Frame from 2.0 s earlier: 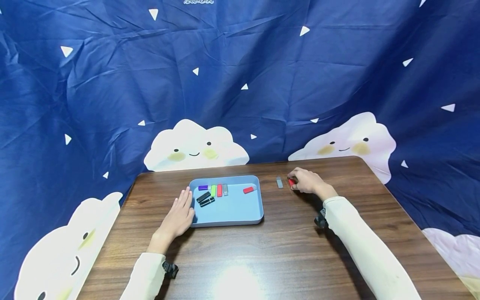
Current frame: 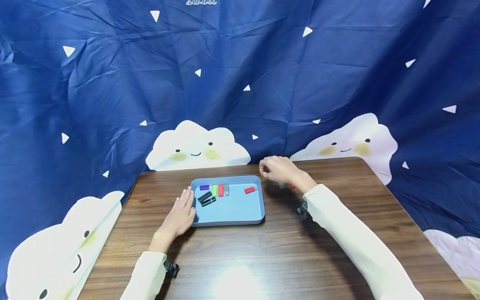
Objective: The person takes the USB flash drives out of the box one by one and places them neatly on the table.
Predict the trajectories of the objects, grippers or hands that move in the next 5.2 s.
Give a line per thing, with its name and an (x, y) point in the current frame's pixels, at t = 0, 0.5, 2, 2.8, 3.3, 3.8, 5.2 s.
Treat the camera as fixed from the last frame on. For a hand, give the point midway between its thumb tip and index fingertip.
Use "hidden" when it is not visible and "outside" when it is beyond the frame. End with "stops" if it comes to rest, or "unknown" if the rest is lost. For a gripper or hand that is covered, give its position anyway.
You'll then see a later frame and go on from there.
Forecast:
right hand: (268, 173) (256, 173) (234, 183) (230, 191) (237, 194) stops

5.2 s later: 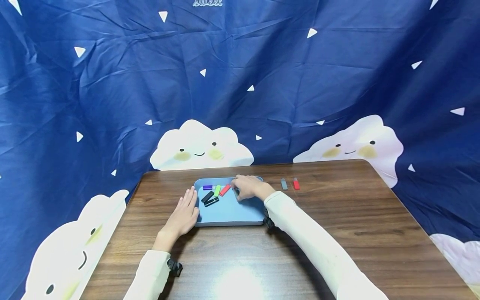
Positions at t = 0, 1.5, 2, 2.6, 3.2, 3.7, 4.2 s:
gray USB flash drive: (236, 190) (247, 188) (255, 185) (262, 183) (272, 181) (283, 180) (291, 180)
right hand: (240, 194) (249, 191) (256, 187) (263, 184) (275, 182) (285, 180) (294, 179)

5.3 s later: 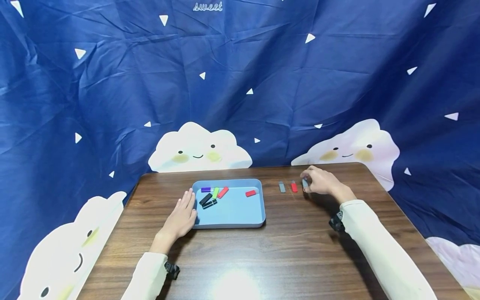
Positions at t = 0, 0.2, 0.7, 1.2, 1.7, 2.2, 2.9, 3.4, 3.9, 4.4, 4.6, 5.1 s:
right hand: (308, 183) (309, 183) (308, 184) (308, 185) (309, 185) (300, 178) (275, 179) (263, 183) (258, 186) (255, 189) (256, 190) (252, 193)

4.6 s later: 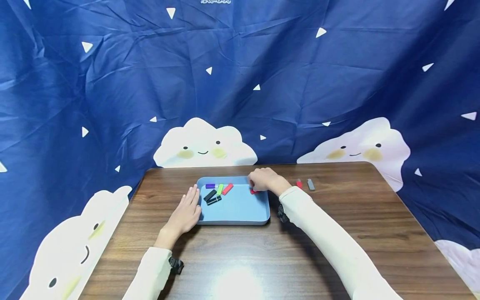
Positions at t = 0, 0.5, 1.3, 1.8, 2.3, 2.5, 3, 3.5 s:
red USB flash drive: (254, 192) (248, 188) (246, 189) (246, 191) (248, 190) (249, 190) (252, 189) (262, 186)
right hand: (261, 187) (257, 191) (251, 192) (250, 193) (251, 192) (253, 191) (255, 190) (265, 186)

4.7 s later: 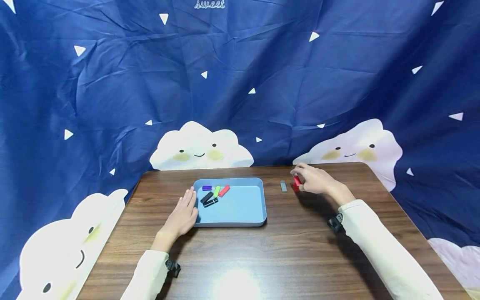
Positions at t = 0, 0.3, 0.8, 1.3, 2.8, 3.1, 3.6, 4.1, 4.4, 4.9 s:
red USB flash drive: (297, 181) (303, 180) (312, 183) (316, 186) stops
right hand: (301, 181) (308, 180) (316, 183) (320, 184) (321, 184) (319, 183) (304, 181) (279, 179) (268, 179) (252, 181)

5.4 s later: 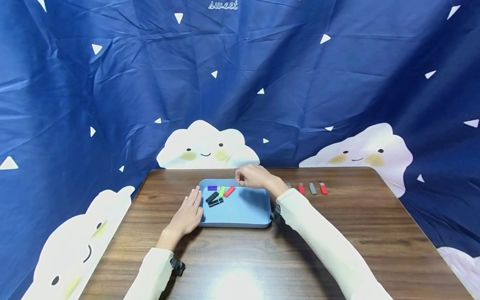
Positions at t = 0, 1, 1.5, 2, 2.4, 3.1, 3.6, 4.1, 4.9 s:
purple USB flash drive: (212, 188) (212, 188) (212, 187) (217, 189) (221, 191) (223, 196) stops
right hand: (245, 183) (225, 187) (221, 189) (224, 191) (227, 192) (230, 189) (230, 192) (224, 192) (227, 196)

